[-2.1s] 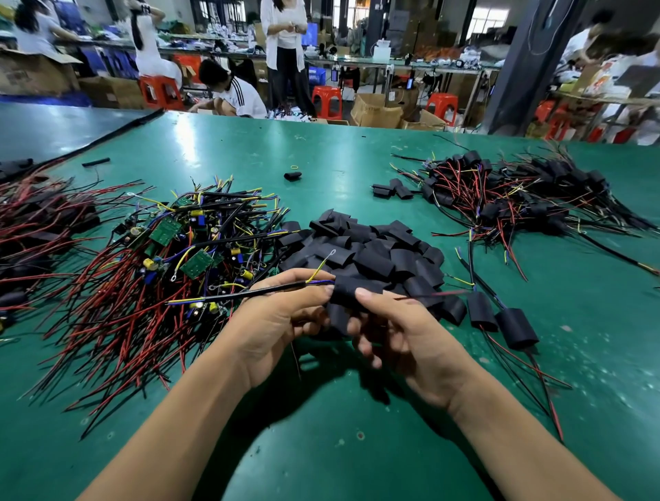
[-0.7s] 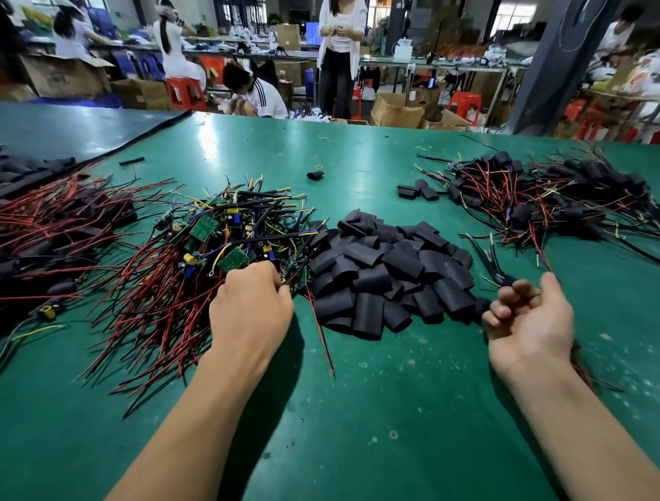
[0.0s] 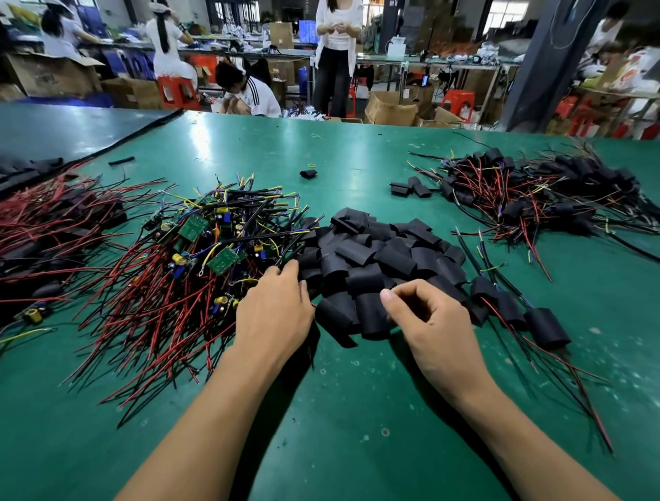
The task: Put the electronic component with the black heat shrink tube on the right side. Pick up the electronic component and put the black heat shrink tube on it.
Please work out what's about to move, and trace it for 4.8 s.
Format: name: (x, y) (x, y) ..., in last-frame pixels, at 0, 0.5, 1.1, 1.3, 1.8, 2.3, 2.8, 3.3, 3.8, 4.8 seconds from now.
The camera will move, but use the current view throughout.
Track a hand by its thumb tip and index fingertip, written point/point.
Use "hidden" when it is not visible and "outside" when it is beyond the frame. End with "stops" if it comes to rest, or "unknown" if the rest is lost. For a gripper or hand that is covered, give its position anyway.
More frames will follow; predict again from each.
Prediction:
green circuit board with wires: hidden hidden (288, 273) (289, 258) (300, 266) (356, 285) (316, 252) (310, 255) (309, 254) (368, 271)
black heat shrink tube: (372, 315) (371, 314) (382, 312) (383, 312) (407, 289) (426, 281) (447, 268) (445, 263) (436, 262) (402, 267)
left hand: (306, 278)/(297, 262) (301, 283)/(299, 273) (296, 271)/(288, 255) (291, 260)/(281, 240) (296, 260)/(297, 258) (361, 295)/(361, 273) (319, 260)/(310, 245) (308, 259)/(299, 247) (307, 258)/(298, 247) (367, 275)/(371, 271)
right hand: (382, 294)/(387, 310) (357, 333)/(366, 285) (360, 333)/(382, 296) (362, 332)/(383, 295) (391, 295)/(388, 294) (438, 262)/(401, 270) (459, 252)/(428, 257) (458, 253)/(434, 256) (443, 259)/(419, 259) (410, 268)/(397, 260)

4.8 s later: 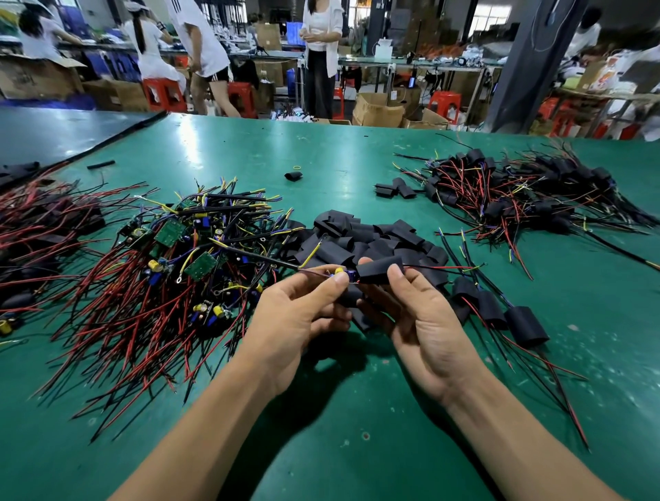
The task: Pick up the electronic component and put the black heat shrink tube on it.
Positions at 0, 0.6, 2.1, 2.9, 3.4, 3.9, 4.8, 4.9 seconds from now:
green circuit board with wires: (346, 275) (343, 269) (335, 267) (346, 273) (350, 278) (358, 273) (360, 281) (358, 283)
black heat shrink tube: (379, 270) (371, 272) (368, 272) (377, 277) (367, 281) (382, 272) (384, 279) (382, 282)
left hand: (345, 279)/(350, 275) (341, 274)/(348, 265) (322, 263)/(345, 254) (341, 265)/(348, 278) (343, 271)/(344, 275) (347, 284)/(352, 274) (353, 296)/(353, 280) (353, 296)/(354, 282)
right hand: (389, 271)/(378, 263) (378, 281)/(366, 264) (372, 286)/(377, 271) (384, 269)/(355, 280) (375, 277)/(346, 281) (377, 274)/(373, 255) (371, 291)/(380, 271) (370, 291)/(375, 275)

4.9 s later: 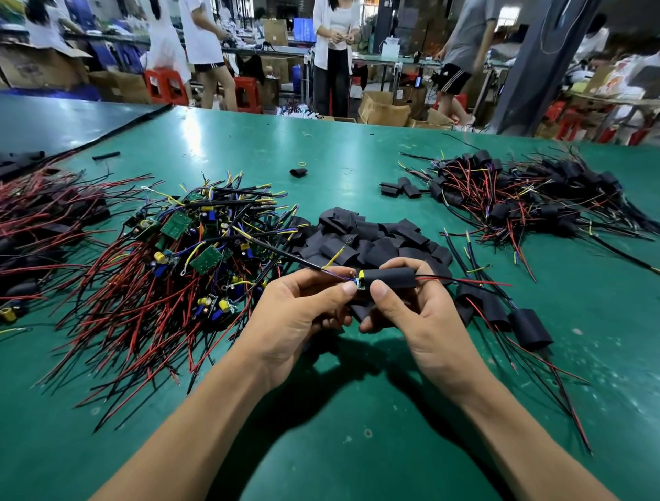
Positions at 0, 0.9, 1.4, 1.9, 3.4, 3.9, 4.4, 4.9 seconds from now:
black heat shrink tube: (389, 279) (391, 290) (389, 284) (386, 288) (382, 292) (382, 279) (377, 291) (375, 280)
left hand: (360, 292)/(360, 278) (363, 285)/(357, 293) (362, 277)/(359, 304) (361, 275)/(353, 308) (358, 279)/(361, 288) (361, 287)/(360, 277) (369, 307)/(363, 280) (356, 294)/(367, 274)
right hand: (376, 288)/(382, 272) (378, 277)/(364, 288) (389, 271)/(364, 286) (370, 285)/(367, 275) (397, 261)/(366, 280) (393, 266)/(372, 266) (373, 275)/(345, 269) (378, 282)/(367, 248)

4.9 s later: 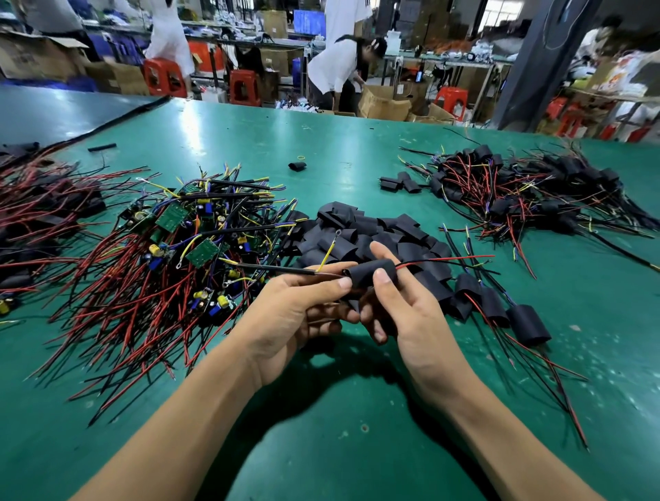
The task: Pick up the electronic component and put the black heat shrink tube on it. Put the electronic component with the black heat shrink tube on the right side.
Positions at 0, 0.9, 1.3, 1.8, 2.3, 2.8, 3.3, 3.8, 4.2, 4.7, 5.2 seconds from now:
green circuit board with wires: (369, 274) (438, 253) (487, 279) (489, 285) (491, 291) stops
black heat shrink tube: (372, 274) (438, 253) (487, 279) (489, 285) (491, 291) stops
green circuit board with wires: hidden hidden hidden hidden hidden (274, 286) (344, 303) (390, 252) (429, 238) (358, 283) (321, 278)
left hand: (353, 288)/(364, 269) (312, 269)/(313, 265) (266, 267)/(264, 264) (267, 279)/(251, 259) (270, 284)/(269, 290) (309, 252)/(301, 266) (383, 327)/(363, 336) (337, 263)/(350, 299) (331, 256)/(344, 275) (350, 249)/(366, 269) (310, 265)/(318, 264)
right hand: (376, 277)/(365, 242) (437, 249)/(425, 254) (496, 262)/(468, 273) (503, 260)/(457, 270) (437, 250)/(406, 276) (374, 283)/(378, 271) (356, 317)/(340, 288) (420, 259)/(408, 250) (444, 248)/(442, 241) (387, 288)/(381, 278) (362, 306)/(364, 283)

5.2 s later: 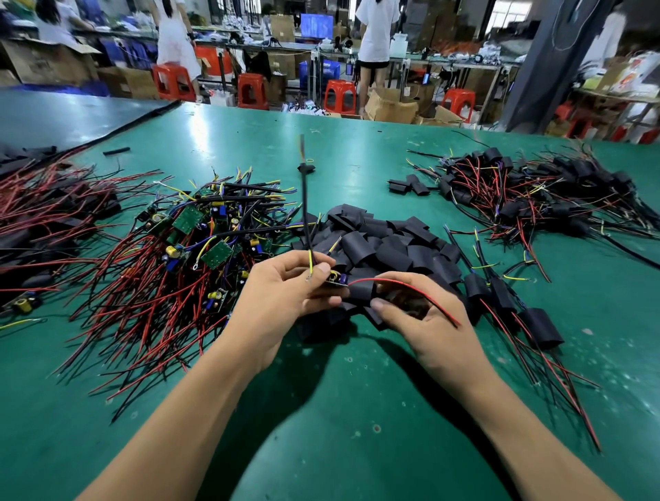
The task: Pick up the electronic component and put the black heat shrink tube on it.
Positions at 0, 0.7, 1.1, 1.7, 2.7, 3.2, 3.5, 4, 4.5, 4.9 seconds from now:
green circuit board with wires: (332, 279) (302, 263) (299, 258) (275, 248) (287, 254) (330, 266) (350, 270) (352, 266) (368, 276) (361, 271)
black heat shrink tube: hidden hidden (396, 296) (401, 263) (398, 261) (397, 259) (397, 258) (397, 254) (398, 268) (389, 271)
left hand: (322, 267)/(330, 266) (290, 247)/(302, 240) (287, 246)/(294, 238) (257, 241)/(263, 238) (273, 244)/(279, 241) (318, 253)/(326, 250) (338, 258)/(343, 257) (340, 258)/(345, 255) (361, 280)/(358, 265) (345, 272)/(342, 260)
right hand: (373, 308)/(374, 285) (367, 316)/(368, 306) (371, 305)/(379, 293) (402, 282)/(415, 262) (400, 281)/(417, 254) (420, 265)/(406, 251) (427, 260)/(402, 251) (434, 256)/(409, 254) (412, 263)/(390, 259) (394, 273)/(382, 268)

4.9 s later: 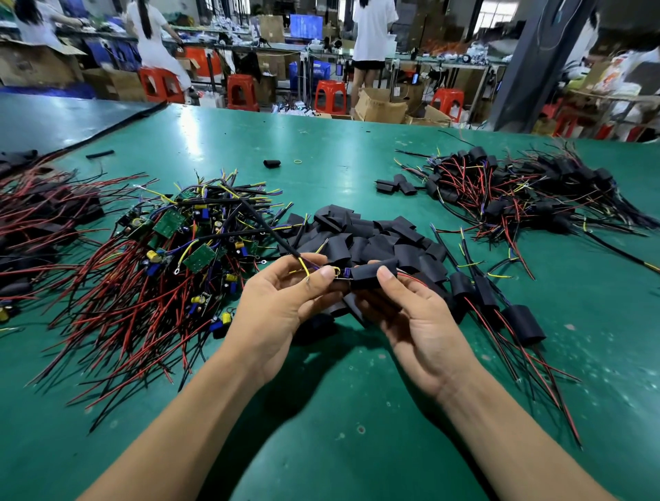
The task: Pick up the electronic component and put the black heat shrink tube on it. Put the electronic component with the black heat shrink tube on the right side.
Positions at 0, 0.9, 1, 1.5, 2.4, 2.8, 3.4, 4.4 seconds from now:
green circuit board with wires: (344, 273) (343, 272) (344, 272) (350, 272) (364, 268) (372, 278) (379, 280) (484, 275)
black heat shrink tube: (373, 272) (369, 274) (367, 274) (369, 272) (368, 269) (374, 279) (381, 280) (484, 275)
left hand: (329, 274)/(326, 261) (334, 277)/(330, 265) (335, 277)/(331, 267) (340, 277)/(346, 267) (328, 289)/(338, 275) (319, 288)/(326, 281) (314, 290)/(314, 278) (316, 269)/(320, 254)
right hand: (378, 274)/(366, 269) (373, 278)/(353, 269) (371, 278)/(348, 271) (373, 275)/(348, 268) (366, 288)/(352, 289) (375, 274)/(349, 291) (398, 263)/(360, 285) (487, 260)/(461, 263)

